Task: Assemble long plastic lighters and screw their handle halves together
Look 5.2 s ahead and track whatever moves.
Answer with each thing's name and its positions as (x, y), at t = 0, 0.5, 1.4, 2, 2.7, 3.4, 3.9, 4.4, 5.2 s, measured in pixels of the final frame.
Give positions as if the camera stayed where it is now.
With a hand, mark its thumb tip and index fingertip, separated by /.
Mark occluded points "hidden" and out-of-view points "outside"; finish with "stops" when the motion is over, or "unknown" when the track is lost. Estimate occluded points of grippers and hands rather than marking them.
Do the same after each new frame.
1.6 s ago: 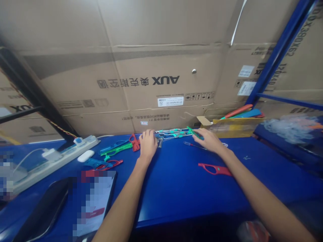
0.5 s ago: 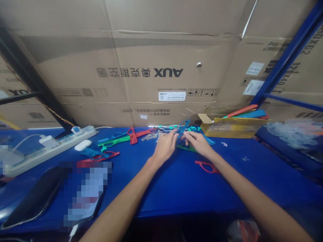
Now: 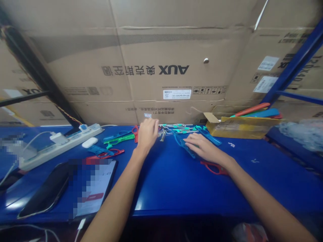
blue lighter handle half: (185, 146) (185, 156) (185, 156) (185, 156) (185, 156) (185, 156) (185, 156) (185, 156) (182, 154)
metal lighter nozzle with wires: hidden hidden hidden (181, 130) (178, 125) (178, 128) (174, 137) (175, 139) (166, 136)
left hand: (158, 122)/(159, 124) (159, 131)/(160, 132) (173, 136)/(174, 128) (178, 132)/(179, 132) (185, 132)/(186, 135) (172, 125)/(162, 114) (179, 140)/(181, 137) (179, 142)/(183, 135) (168, 138)/(169, 135)
right hand: (187, 145)/(181, 145) (193, 143)/(184, 144) (197, 131)/(192, 131) (192, 134)/(201, 113) (183, 138)/(180, 131) (188, 134)/(188, 134) (184, 138)/(183, 138) (183, 140)/(181, 141) (183, 161)/(183, 154)

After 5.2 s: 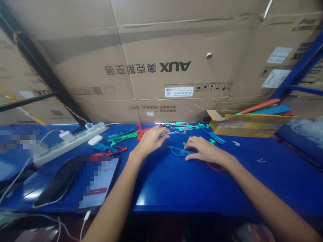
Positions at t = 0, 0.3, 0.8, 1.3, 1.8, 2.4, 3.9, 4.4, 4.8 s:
metal lighter nozzle with wires: (167, 134) (169, 135) (170, 136) (168, 147) (168, 150) (169, 149) (169, 151) stops
left hand: (169, 136)/(170, 133) (172, 136)/(174, 134) (169, 138)/(170, 138) (166, 150)/(167, 149) (168, 155)/(167, 151) (168, 150)/(168, 150) (168, 152)/(169, 153) stops
right hand: (184, 159)/(184, 152) (189, 141)/(190, 135) (186, 138)/(183, 139) (182, 151)/(184, 152) (184, 152)/(185, 155) (185, 151)/(185, 153) (185, 155)/(187, 157) stops

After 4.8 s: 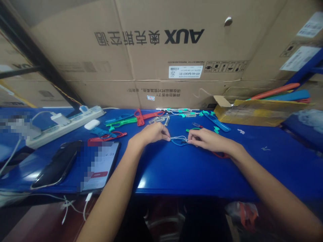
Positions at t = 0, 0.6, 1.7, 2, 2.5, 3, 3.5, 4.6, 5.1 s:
metal lighter nozzle with wires: (172, 138) (170, 139) (163, 138) (160, 138) (160, 137) (159, 138) (159, 138) (158, 141) (161, 141)
left hand: (169, 141)/(169, 139) (168, 141)/(168, 139) (176, 137)/(177, 138) (176, 137)/(176, 137) (177, 137)/(176, 137) (177, 140)/(176, 137) (173, 136)/(176, 138) (168, 140)/(168, 141) (168, 140)/(169, 141)
right hand: (188, 142)/(191, 144) (185, 139)/(189, 141) (183, 140)/(181, 137) stops

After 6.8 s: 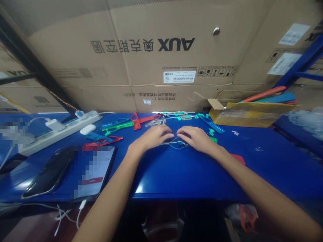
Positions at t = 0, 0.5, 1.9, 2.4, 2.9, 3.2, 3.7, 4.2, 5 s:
metal lighter nozzle with wires: (163, 144) (141, 144) stops
mint green lighter trigger: hidden hidden (187, 127) (181, 126) (179, 135) (179, 144) stops
left hand: (173, 136)/(173, 134) (160, 128)/(160, 125) (186, 134)/(185, 122) (184, 131)/(184, 129) (176, 135)/(177, 135) (177, 143)/(174, 143) (176, 146)/(173, 144) (176, 146)/(173, 143) (178, 147)/(175, 145)
right hand: (179, 136)/(176, 136) (202, 123)/(199, 122) (189, 121)/(184, 121) (184, 125)/(184, 129) (184, 143)/(182, 138) (190, 150)/(188, 150) (189, 152)/(192, 156) (190, 151)/(187, 152) (184, 146)/(187, 149)

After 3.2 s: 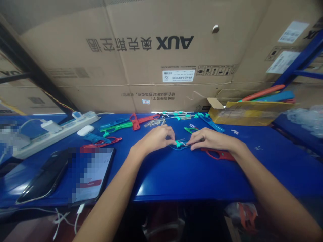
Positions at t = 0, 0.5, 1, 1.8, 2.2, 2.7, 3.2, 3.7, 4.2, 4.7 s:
right hand: (191, 149)/(188, 150) (189, 151)/(193, 156) (190, 150)/(187, 151) (184, 146)/(187, 148) (183, 146)/(186, 148) (184, 145)/(188, 148) (185, 145)/(190, 148) (185, 145)/(190, 148) stops

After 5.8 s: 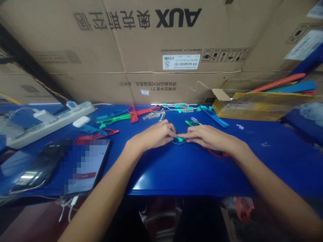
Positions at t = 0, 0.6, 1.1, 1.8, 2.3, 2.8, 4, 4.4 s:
left hand: (172, 139)/(177, 141) (166, 134)/(166, 135) (166, 133)/(167, 135) (169, 137)/(169, 137) stops
right hand: (188, 140)/(177, 140) (187, 139)/(177, 138) (186, 139)/(177, 138) (185, 133)/(183, 135) (183, 130)/(181, 130) (184, 134)/(182, 136) stops

